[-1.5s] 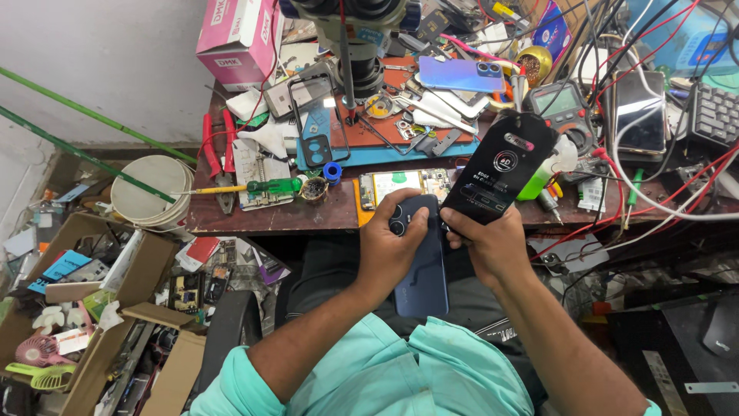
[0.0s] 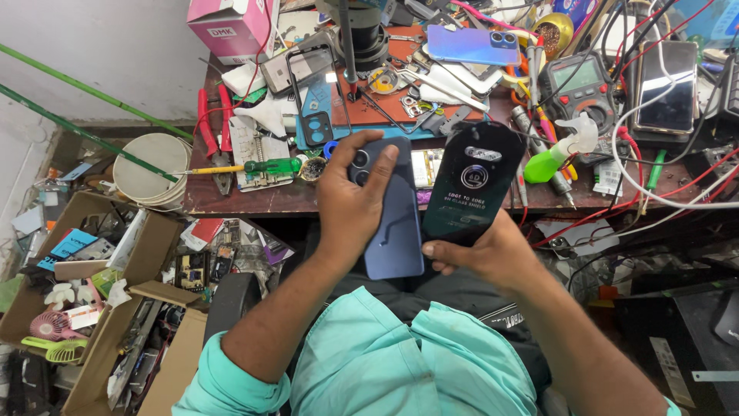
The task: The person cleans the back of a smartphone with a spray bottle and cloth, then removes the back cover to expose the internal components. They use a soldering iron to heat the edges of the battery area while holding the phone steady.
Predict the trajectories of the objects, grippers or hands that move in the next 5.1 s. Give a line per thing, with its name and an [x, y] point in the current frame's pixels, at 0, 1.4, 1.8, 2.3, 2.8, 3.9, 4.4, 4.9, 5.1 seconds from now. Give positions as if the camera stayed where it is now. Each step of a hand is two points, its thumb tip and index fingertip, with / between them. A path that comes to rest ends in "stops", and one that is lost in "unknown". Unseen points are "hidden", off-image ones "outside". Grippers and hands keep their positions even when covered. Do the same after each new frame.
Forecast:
dark blue Vivo smartphone: [389, 210] [388, 210] [379, 197] [362, 178] [352, 171] stops
black screen protector card: [471, 187] [463, 189] [448, 173] [394, 121] stops
green spray bottle with white trigger: [559, 154] [559, 154] [559, 154] [555, 154] [463, 257] [455, 229] stops
left hand: [392, 153]/[380, 138] [389, 150]/[379, 139] [367, 139]/[356, 124] [327, 126]/[313, 114] [310, 131]/[293, 116] [326, 140]/[307, 125] [321, 134]/[305, 122] stops
right hand: [425, 249]/[431, 235] [427, 258]/[432, 240] [498, 189]/[448, 205] [540, 128]/[583, 105] [479, 207]/[468, 182] [429, 166]/[437, 164] [424, 166]/[424, 155] [421, 166]/[422, 163] [420, 175]/[420, 166]

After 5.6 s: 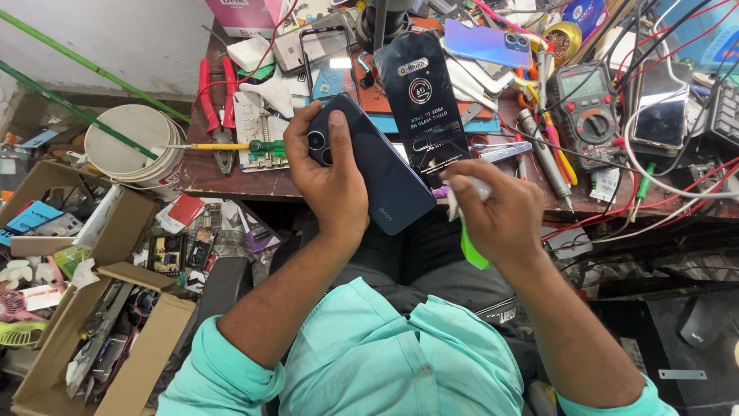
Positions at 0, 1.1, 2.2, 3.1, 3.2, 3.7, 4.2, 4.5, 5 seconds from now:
dark blue Vivo smartphone: [374, 165] [379, 172] [394, 182] [381, 176] [378, 177] [404, 214] [380, 220] stops
black screen protector card: [421, 109] [421, 109] [493, 167] [497, 168] [511, 160] [523, 138] [472, 141] [475, 135] [501, 60]
green spray bottle with white trigger: [472, 226] [570, 157] stops
left hand: [337, 121]/[320, 106] [334, 123]/[327, 109] [405, 143]/[372, 111] [367, 130]/[327, 113] [361, 135]/[322, 120] [428, 259]/[414, 178] [414, 245]/[409, 203] [411, 249]/[409, 194] [400, 246]/[387, 203]
right hand: [454, 177]/[453, 171] [581, 152]/[631, 119] [441, 232]/[446, 218] [442, 211]/[450, 198] [442, 208]/[456, 188] [452, 208]/[460, 185] [425, 206]/[431, 195] [427, 203]/[431, 190] [457, 101]/[463, 104]

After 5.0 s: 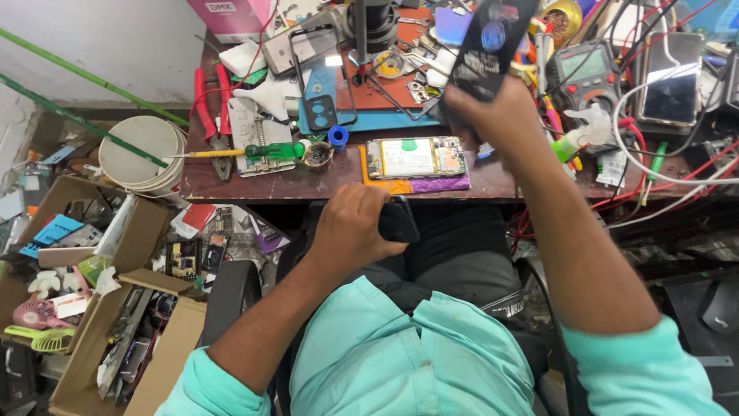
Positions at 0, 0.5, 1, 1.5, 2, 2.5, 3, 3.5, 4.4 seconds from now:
dark blue Vivo smartphone: [381, 218] [383, 216] [368, 221] [362, 217] [356, 221] [357, 224] [386, 222] [373, 274] [364, 284]
black screen protector card: [490, 49] [460, 53] stops
green spray bottle with white trigger: [576, 138] [576, 138] [559, 172] [465, 268] [455, 259] [451, 262] [457, 266] [433, 279] [427, 280]
left hand: [400, 244]/[384, 202] [410, 239]/[381, 199] [413, 249]/[412, 225] [407, 232]/[411, 225] [404, 239]/[403, 236] [404, 243]/[396, 246] [427, 240]/[369, 204] [387, 248]/[368, 239] [358, 255]/[355, 245]
right hand: [450, 93]/[458, 95] [560, 162]/[613, 151] [561, 145]/[575, 118] [455, 276]/[448, 218] [436, 276]/[439, 213] [429, 278]/[436, 214] [448, 241]/[435, 203] [418, 244]/[407, 231] [405, 236]/[389, 227]

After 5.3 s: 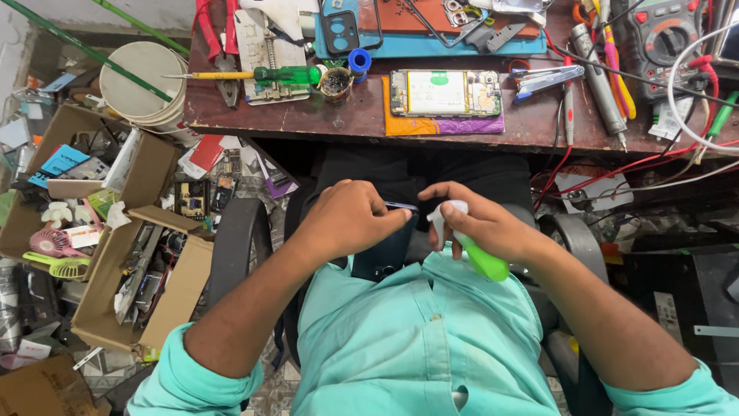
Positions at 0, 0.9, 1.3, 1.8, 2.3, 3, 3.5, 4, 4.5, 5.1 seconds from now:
green spray bottle with white trigger: [470, 243] [443, 225] [438, 226] [428, 230] [425, 235] [422, 238] [418, 237] [420, 238] [416, 245] [457, 241]
left hand: [405, 218]/[378, 225] [398, 214]/[371, 220] [394, 214]/[367, 223] [384, 208]/[360, 215] [380, 206]/[360, 211] [384, 200]/[355, 225] [392, 199]/[358, 221] [395, 196]/[355, 227] [394, 194]/[352, 226] [378, 206]/[361, 223]
right hand: [444, 205]/[423, 199] [421, 219]/[415, 206] [419, 221]/[413, 201] [411, 226]/[403, 197] [409, 232]/[402, 202] [406, 234]/[399, 208] [403, 234]/[398, 203] [404, 235]/[400, 205] [399, 242]/[394, 217] [429, 208]/[419, 189]

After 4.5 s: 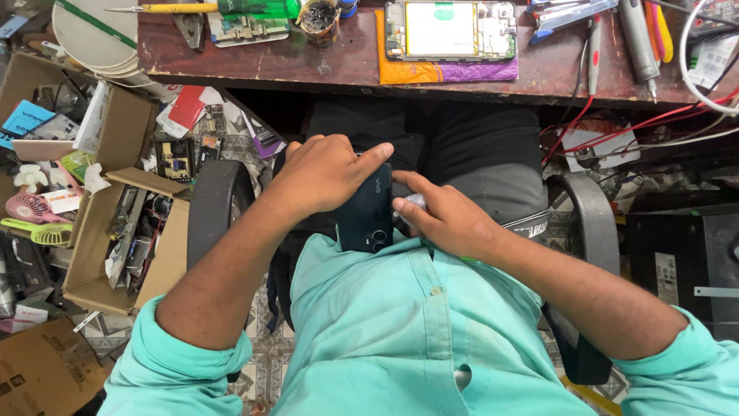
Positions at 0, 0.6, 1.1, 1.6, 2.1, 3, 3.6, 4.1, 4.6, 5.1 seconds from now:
dark blue Vivo smartphone: [366, 207] [366, 208] [384, 161] [477, 124] [477, 154] [444, 213] [454, 255] [445, 248] stops
green spray bottle with white trigger: [413, 207] [458, 202] [430, 188] [485, 171] [493, 202] [509, 217] [588, 220] [554, 224] [541, 225] [539, 233]
left hand: [390, 151]/[344, 187] [372, 164]/[353, 184] [391, 133]/[371, 140] [480, 157]/[476, 33] [430, 221]/[462, 86] [440, 191]/[466, 145] [436, 296]/[449, 273] [437, 319]/[463, 315] [440, 320]/[476, 326] [442, 335]/[475, 326]
right hand: [395, 205]/[390, 176] [428, 166]/[418, 145] [383, 221]/[415, 129] [430, 176]/[455, 137] [433, 209]/[457, 119] [451, 193]/[484, 138] [505, 209]/[572, 128] [504, 229]/[534, 144] [503, 232]/[523, 157] [547, 239]/[526, 184]

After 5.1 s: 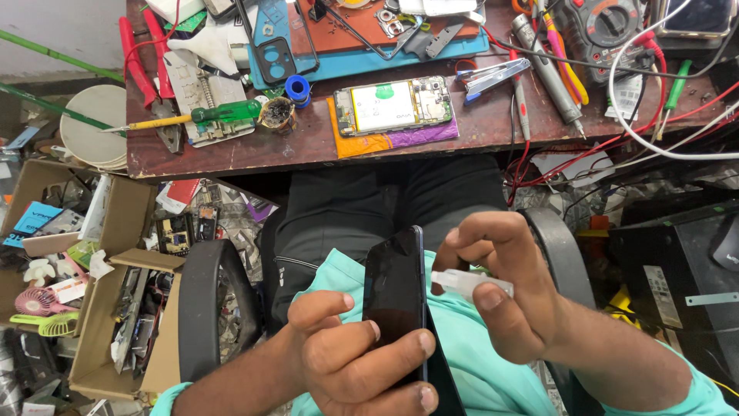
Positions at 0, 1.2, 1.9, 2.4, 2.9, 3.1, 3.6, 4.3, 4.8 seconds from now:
dark blue Vivo smartphone: [398, 312] [328, 201] [321, 194] [298, 180] [262, 185] [262, 193] [264, 264] [142, 265] [167, 371]
black screen protector card: [449, 6] [449, 6] [449, 6] outside outside [496, 97] [416, 360] [409, 393] [429, 414]
green spray bottle with white trigger: [475, 287] [523, 70] [492, 88] stops
left hand: [407, 393]/[432, 382] [349, 213]/[336, 176] [346, 213]/[299, 165] [320, 181]/[263, 146] [311, 190]/[242, 173] [308, 197]/[239, 184] [296, 275]/[235, 216] [43, 325]/[157, 181] [96, 296]/[145, 270]
right hand: [487, 289]/[466, 239] [524, 52]/[567, 12] [469, 43]/outside [438, 6]/outside [505, 8]/outside [461, 167]/[470, 137] [428, 285]/[419, 266] [421, 308]/[404, 285] [413, 314]/[387, 281]

